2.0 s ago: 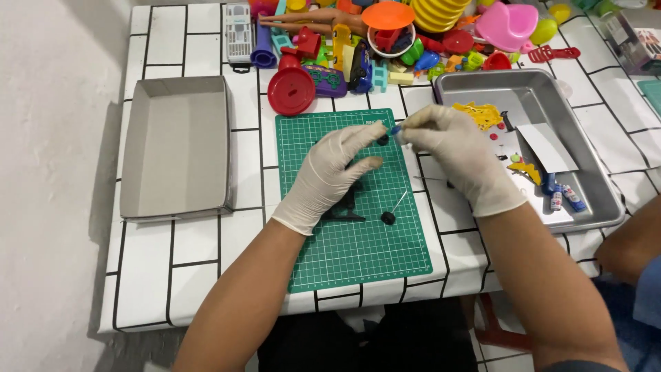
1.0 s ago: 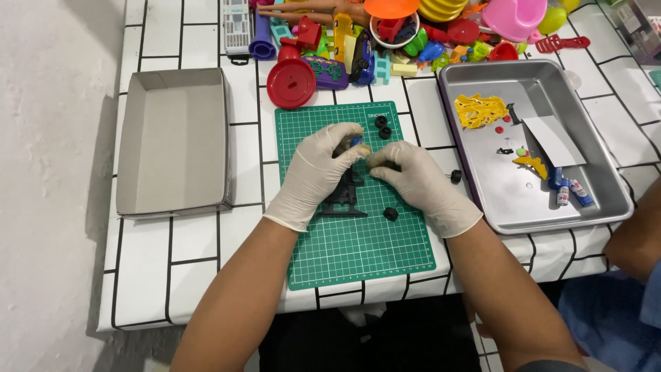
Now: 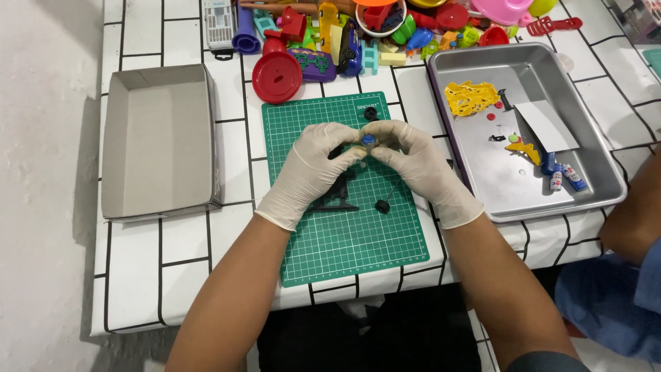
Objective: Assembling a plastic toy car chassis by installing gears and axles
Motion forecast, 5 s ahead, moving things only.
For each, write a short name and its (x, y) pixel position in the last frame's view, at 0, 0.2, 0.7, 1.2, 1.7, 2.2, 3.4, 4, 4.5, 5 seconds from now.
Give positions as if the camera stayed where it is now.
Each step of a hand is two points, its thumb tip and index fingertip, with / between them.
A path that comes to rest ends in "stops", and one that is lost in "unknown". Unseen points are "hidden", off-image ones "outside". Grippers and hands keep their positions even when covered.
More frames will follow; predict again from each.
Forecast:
small blue and silver motor: (368, 141) (367, 144) (365, 152) (365, 155) hidden hidden (340, 115) (332, 112) (335, 115) (338, 114)
left hand: (369, 154)/(367, 138) (365, 154)/(362, 146) (363, 160)/(358, 153) (367, 167)/(358, 157) (370, 166)/(361, 157) (368, 169)/(359, 162) (351, 126)/(351, 116) (319, 111)/(337, 122) (326, 114)/(337, 121) (331, 113)/(341, 119)
right hand: (365, 153)/(363, 127) (368, 158)/(363, 134) (365, 166)/(358, 143) (374, 156)/(361, 141) (360, 148)/(366, 150) (359, 154)/(364, 153) (378, 88)/(370, 80) (335, 129)/(342, 116) (337, 130)/(347, 118) (335, 133)/(347, 132)

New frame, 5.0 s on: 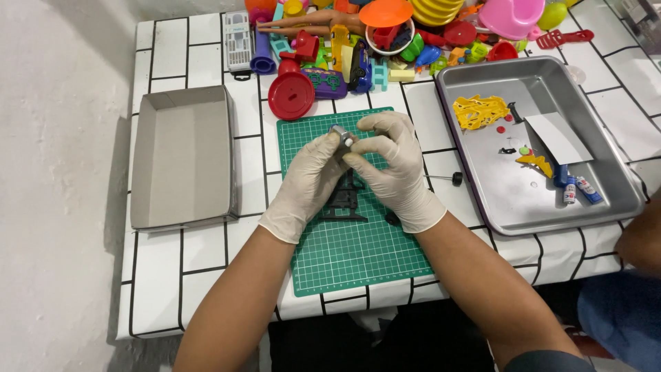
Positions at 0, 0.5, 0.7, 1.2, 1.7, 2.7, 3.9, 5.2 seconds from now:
small blue and silver motor: (343, 135) (358, 136) (359, 137) (368, 160) (370, 165) (386, 164) hidden hidden
curved yellow plastic piece: (536, 162) (536, 162) (536, 162) (536, 162) (536, 162) (527, 156) hidden (496, 149)
small metal contact clip: hidden hidden hidden hidden hidden hidden (466, 163) (343, 154)
left hand: (339, 131)/(348, 136) (363, 144)/(353, 130) (358, 147)/(352, 123) (313, 145)/(316, 127) (327, 147)/(330, 130) (385, 160)/(382, 157) (380, 164)/(379, 150) (347, 140)/(346, 137)
right hand: (342, 150)/(353, 149) (358, 142)/(358, 128) (360, 143)/(359, 119) (373, 162)/(369, 149) (372, 162)/(369, 155) (531, 165)/(533, 159) (477, 157)/(467, 163) (349, 154)/(344, 143)

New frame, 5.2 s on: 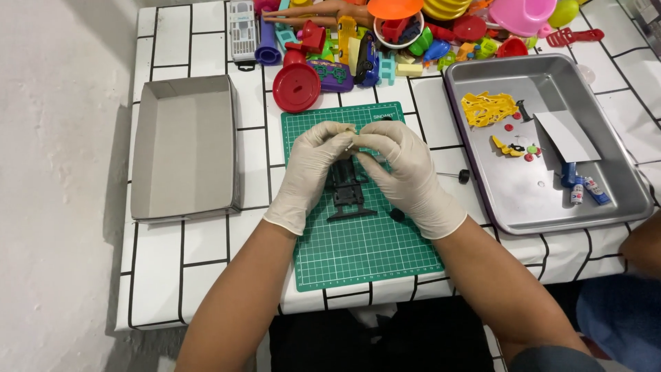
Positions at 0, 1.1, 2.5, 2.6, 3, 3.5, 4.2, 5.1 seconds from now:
small metal contact clip: (350, 148) (359, 149) (349, 186) (348, 186) (348, 189) (346, 191) (348, 189) (346, 197)
left hand: (354, 134)/(354, 130) (360, 141)/(359, 137) (339, 156)/(332, 138) (339, 155)/(332, 136) (341, 155)/(332, 133) (344, 153)/(336, 130) (343, 151)/(338, 126) (341, 154)/(334, 133)
right hand: (356, 148)/(352, 137) (359, 150)/(361, 141) (354, 189)/(357, 186) (354, 188)/(356, 187) (357, 189)/(361, 189) (355, 194)/(353, 181) (356, 196)/(356, 178) (371, 146)/(365, 148)

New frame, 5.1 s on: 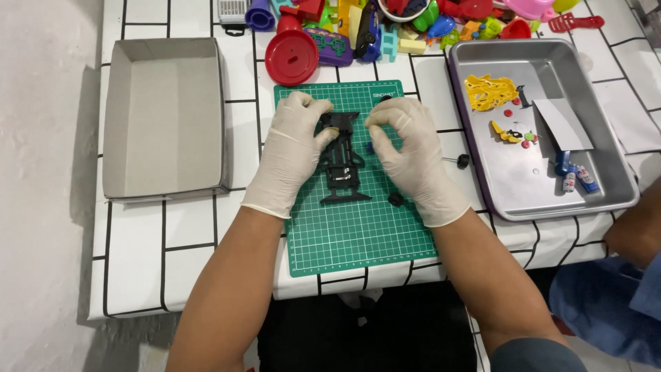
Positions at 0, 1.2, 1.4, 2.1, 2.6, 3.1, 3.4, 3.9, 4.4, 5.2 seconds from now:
tiny dark metal part: hidden hidden hidden hidden (553, 157) (378, 115) (356, 110) (362, 114) (367, 120) (350, 148)
left hand: (337, 134)/(330, 110) (348, 113)/(320, 61) (356, 121)/(322, 57) (388, 124)/(387, 109) (386, 125)/(384, 110) (375, 139)/(375, 105) (360, 121)/(356, 99) (362, 119)/(362, 105) (368, 124)/(369, 108) (336, 132)/(321, 118)
right hand: (373, 126)/(366, 127) (371, 124)/(370, 126) (400, 124)/(395, 116) (568, 167)/(559, 160) (566, 159)/(552, 159) (384, 118)/(381, 115) (361, 109)/(357, 107) (365, 120)/(365, 110) (370, 121)/(369, 120) (356, 149)/(354, 146)

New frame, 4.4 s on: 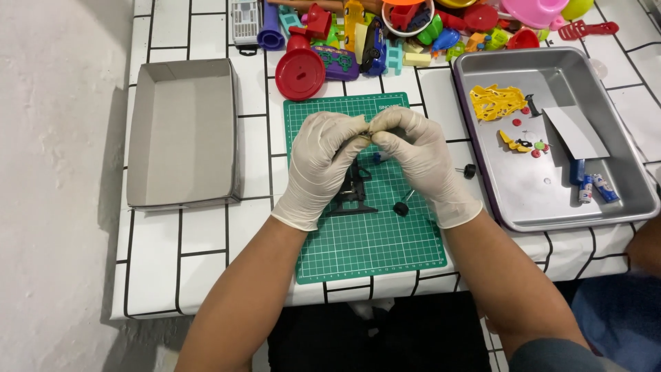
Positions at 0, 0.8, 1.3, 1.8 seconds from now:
tiny dark metal part: (368, 134) (354, 161) (345, 183) (346, 183)
left hand: (367, 139)/(369, 123) (342, 145)/(327, 132) stops
right hand: (372, 135)/(372, 134) (359, 162)/(357, 159) (346, 184)/(356, 183) (348, 185)/(359, 184)

